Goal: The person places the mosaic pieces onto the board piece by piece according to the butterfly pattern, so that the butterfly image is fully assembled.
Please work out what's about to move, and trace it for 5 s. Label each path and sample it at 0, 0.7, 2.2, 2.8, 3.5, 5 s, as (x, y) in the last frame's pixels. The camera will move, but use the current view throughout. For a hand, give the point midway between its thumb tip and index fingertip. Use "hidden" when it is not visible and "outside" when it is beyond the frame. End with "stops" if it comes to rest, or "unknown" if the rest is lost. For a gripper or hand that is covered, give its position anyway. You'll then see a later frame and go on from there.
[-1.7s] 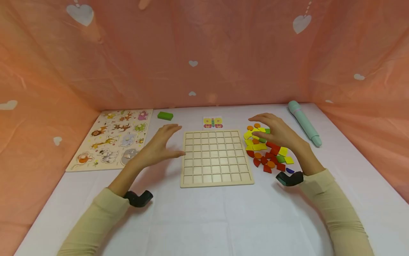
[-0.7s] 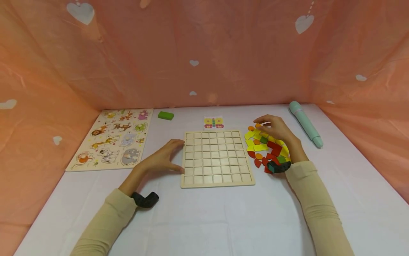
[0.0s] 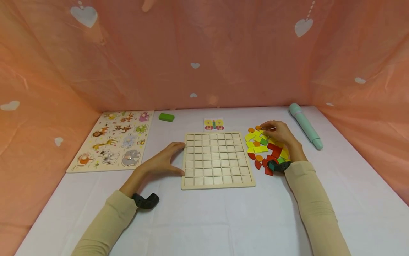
yellow square mosaic tile: (262, 132) (262, 131) (262, 132) (262, 131) (203, 121) (190, 144)
right hand: (260, 130) (259, 131) (260, 132) (260, 130) (199, 121) (186, 144)

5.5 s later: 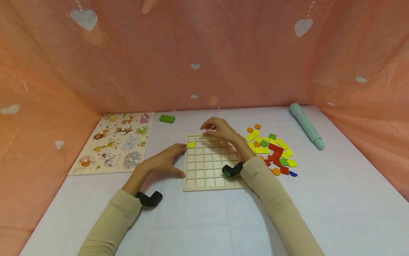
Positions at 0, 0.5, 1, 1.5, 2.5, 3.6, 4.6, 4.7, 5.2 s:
yellow square mosaic tile: (256, 133) (256, 133) (256, 132) (240, 120) (201, 142) stops
right hand: (200, 132) (254, 129) (253, 132) (236, 121) (196, 142) (198, 138) (255, 121) (256, 122) (252, 127)

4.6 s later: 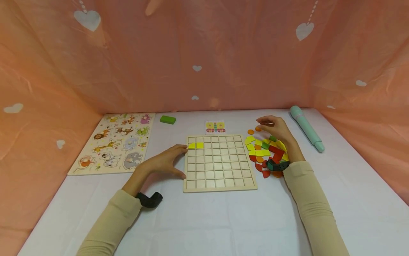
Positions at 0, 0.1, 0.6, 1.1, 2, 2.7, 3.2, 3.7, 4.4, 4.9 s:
yellow triangular mosaic tile: (248, 142) (248, 142) (248, 142) (248, 142) (248, 142) (249, 140) (243, 130) (208, 134) (207, 144) (207, 145)
right hand: (256, 123) (256, 124) (253, 129) (248, 137) (244, 142) (246, 141) (239, 131) (205, 135) (203, 145) (203, 146)

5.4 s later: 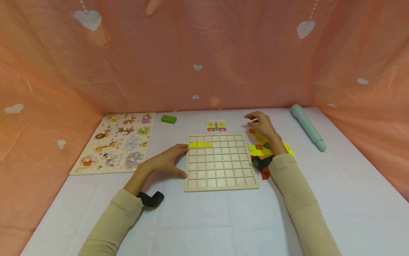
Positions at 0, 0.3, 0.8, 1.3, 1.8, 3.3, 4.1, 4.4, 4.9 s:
orange round mosaic tile: (259, 128) (259, 128) (253, 125) (215, 136) (216, 144) stops
yellow triangular mosaic tile: (268, 140) (268, 140) (268, 140) (268, 140) (268, 140) (268, 140) (266, 138) (266, 137) (242, 128)
right hand: (243, 121) (254, 125) (248, 124) (212, 136) (211, 144) (261, 134) (263, 139) (262, 137) (238, 129)

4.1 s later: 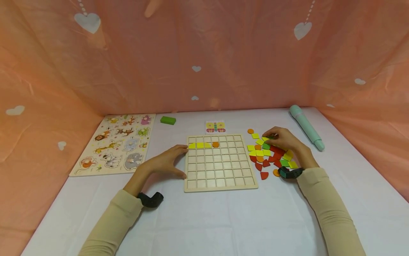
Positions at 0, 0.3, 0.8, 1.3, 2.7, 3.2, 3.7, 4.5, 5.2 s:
yellow triangular mosaic tile: (265, 139) (265, 137) (241, 128) (224, 139) (224, 145) stops
yellow square mosaic tile: (256, 136) (256, 136) (256, 136) (256, 136) hidden (254, 135) (254, 135) (228, 135) (231, 143)
right hand: (262, 139) (261, 138) (237, 129) (221, 140) (244, 130) (252, 135) (251, 135) (224, 136) (227, 143)

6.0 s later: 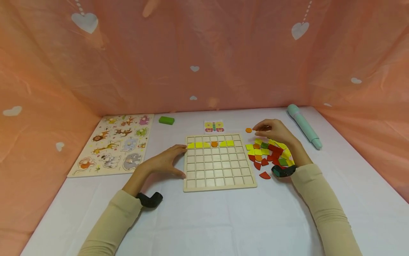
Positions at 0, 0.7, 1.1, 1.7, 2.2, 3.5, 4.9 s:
yellow square mosaic tile: (272, 142) (271, 142) (269, 142) (270, 140) (250, 128) (237, 143) (238, 143)
right hand: (252, 132) (268, 142) (266, 143) (266, 140) (247, 128) (233, 143) (275, 141)

